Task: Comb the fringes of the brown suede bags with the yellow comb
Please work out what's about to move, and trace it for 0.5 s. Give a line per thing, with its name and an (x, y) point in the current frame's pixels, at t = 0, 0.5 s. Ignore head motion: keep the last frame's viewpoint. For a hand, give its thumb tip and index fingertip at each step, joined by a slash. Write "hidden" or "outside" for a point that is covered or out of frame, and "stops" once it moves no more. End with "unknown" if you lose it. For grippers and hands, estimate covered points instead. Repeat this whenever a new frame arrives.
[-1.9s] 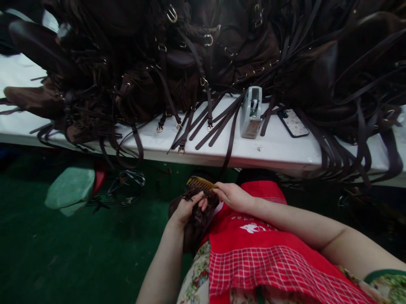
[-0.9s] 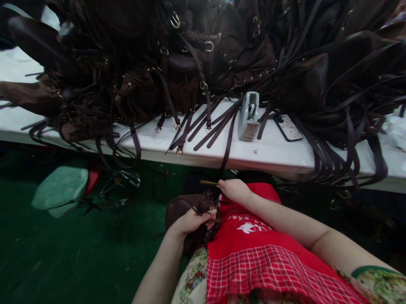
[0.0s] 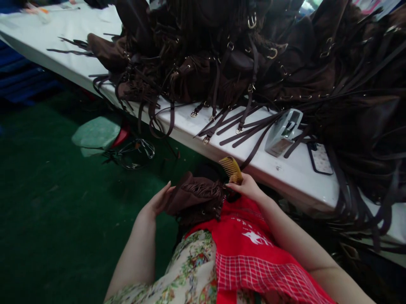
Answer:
yellow comb: (232, 170) (209, 176)
right hand: (226, 186)/(230, 183) (208, 193)/(211, 180)

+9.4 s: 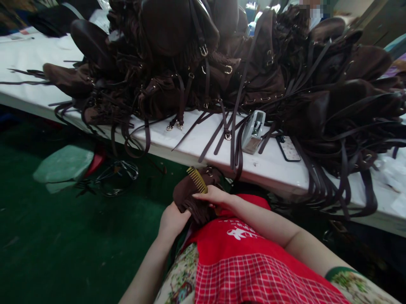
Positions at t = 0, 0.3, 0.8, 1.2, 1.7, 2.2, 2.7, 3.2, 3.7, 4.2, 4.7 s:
yellow comb: (198, 181) (191, 194) (216, 186) (236, 155) (202, 200) (217, 176) (232, 163) (247, 168) (210, 176) (199, 189) (193, 189)
brown suede fringed bag: (195, 197) (198, 197) (195, 213) (202, 212) (200, 214) (202, 210) (198, 205) (191, 197) (169, 202) (163, 197) (158, 201)
left hand: (191, 206)/(186, 203) (191, 203)/(174, 183) (205, 225)/(215, 180) (212, 191)/(216, 189) (209, 203)/(213, 198) (209, 202)/(213, 199) (194, 182)/(198, 181) (179, 184)/(179, 186) (141, 197)/(139, 196) (135, 199)/(129, 192) (129, 202)/(124, 195)
right hand: (194, 197)/(202, 200) (192, 217)/(200, 213) (208, 206)/(213, 207) (223, 171)/(219, 170) (218, 201)/(213, 198) (229, 182)/(225, 181) (242, 171)/(239, 170) (250, 181)/(245, 189) (219, 185)/(217, 184) (211, 198)/(209, 195) (208, 197)/(206, 195)

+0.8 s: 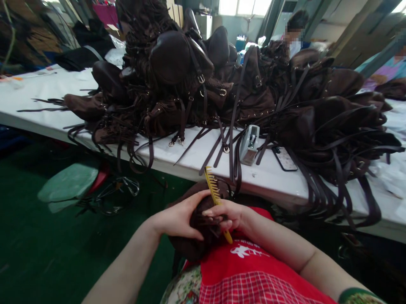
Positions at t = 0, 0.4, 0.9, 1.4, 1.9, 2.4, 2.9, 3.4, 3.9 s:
yellow comb: (216, 197) (233, 167) (204, 211) (217, 187) (231, 175) (244, 178) (211, 188) (200, 201) (194, 201)
brown suede fringed bag: (197, 224) (204, 224) (202, 226) (204, 223) (199, 218) (193, 210) (172, 215) (166, 211) (161, 214)
left hand: (207, 236)/(214, 192) (213, 202)/(217, 200) (210, 214)/(214, 209) (210, 213)/(214, 211) (195, 194)/(199, 193) (181, 197)/(181, 199) (145, 211)/(143, 210) (141, 212)/(134, 207) (135, 216)/(130, 210)
right hand: (209, 217)/(214, 218) (222, 182)/(219, 181) (219, 212)/(214, 209) (229, 193)/(225, 192) (240, 181)/(239, 181) (248, 190)/(244, 199) (220, 197)/(218, 196) (213, 210)/(210, 207) (209, 209)/(207, 207)

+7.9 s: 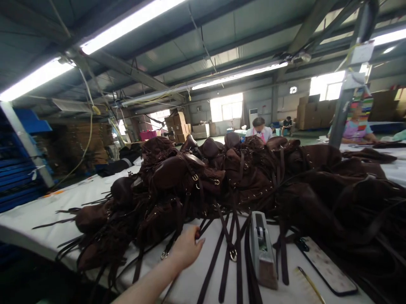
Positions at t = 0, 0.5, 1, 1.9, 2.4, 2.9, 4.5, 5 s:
yellow comb: (310, 285) (311, 293) (312, 302) outside (197, 269) (225, 221) outside outside
brown suede fringed bag: (173, 177) (184, 176) (166, 277) outside outside outside hidden hidden
small brown suede fringed bag: hidden hidden (180, 212) (188, 268) (175, 265) (202, 237) stops
left hand: (202, 239)/(201, 231) (175, 180)/(170, 179) outside outside outside outside unknown

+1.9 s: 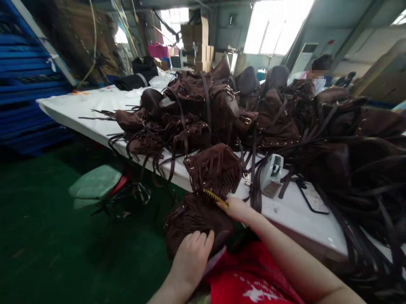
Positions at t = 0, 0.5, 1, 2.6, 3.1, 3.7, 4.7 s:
yellow comb: (216, 198) (226, 171) (249, 151) (271, 230) (245, 213) (239, 255) (216, 250)
brown suede fringed bag: (198, 230) (210, 238) (210, 251) (230, 278) (245, 286) (240, 283) (232, 290)
small brown suede fringed bag: (214, 170) (206, 166) (225, 157) stops
left hand: (204, 247)/(213, 234) (220, 266)/(227, 252) (219, 283)/(224, 272) unknown
right hand: (216, 204)/(225, 213) (216, 173)/(219, 179) (243, 165)/(251, 161) (267, 273)/(261, 273) (244, 238)/(240, 236) (250, 263)/(245, 256) (228, 253)/(226, 248)

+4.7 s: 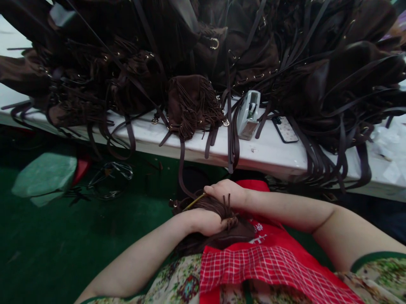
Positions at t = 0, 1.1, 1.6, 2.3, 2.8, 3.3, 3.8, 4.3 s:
yellow comb: (195, 201) (188, 206) (188, 203) (205, 175) (200, 202) (191, 196) (206, 168) (206, 205)
brown suede fringed bag: (214, 224) (207, 224) (207, 226) (206, 220) (209, 218) (208, 219) (207, 218) (206, 223)
left hand: (237, 220)/(232, 220) (228, 227)/(236, 228) (231, 226)/(234, 222) (213, 211)/(221, 207) (220, 222)/(228, 217) (235, 226)/(240, 230) (210, 200)/(216, 200) (207, 196)/(211, 197)
right hand: (209, 199)/(208, 194) (205, 202)/(204, 200) (200, 199)/(203, 197) (216, 178)/(218, 184) (215, 203)/(215, 201) (197, 197)/(204, 195) (217, 173)/(220, 180) (216, 223)/(216, 210)

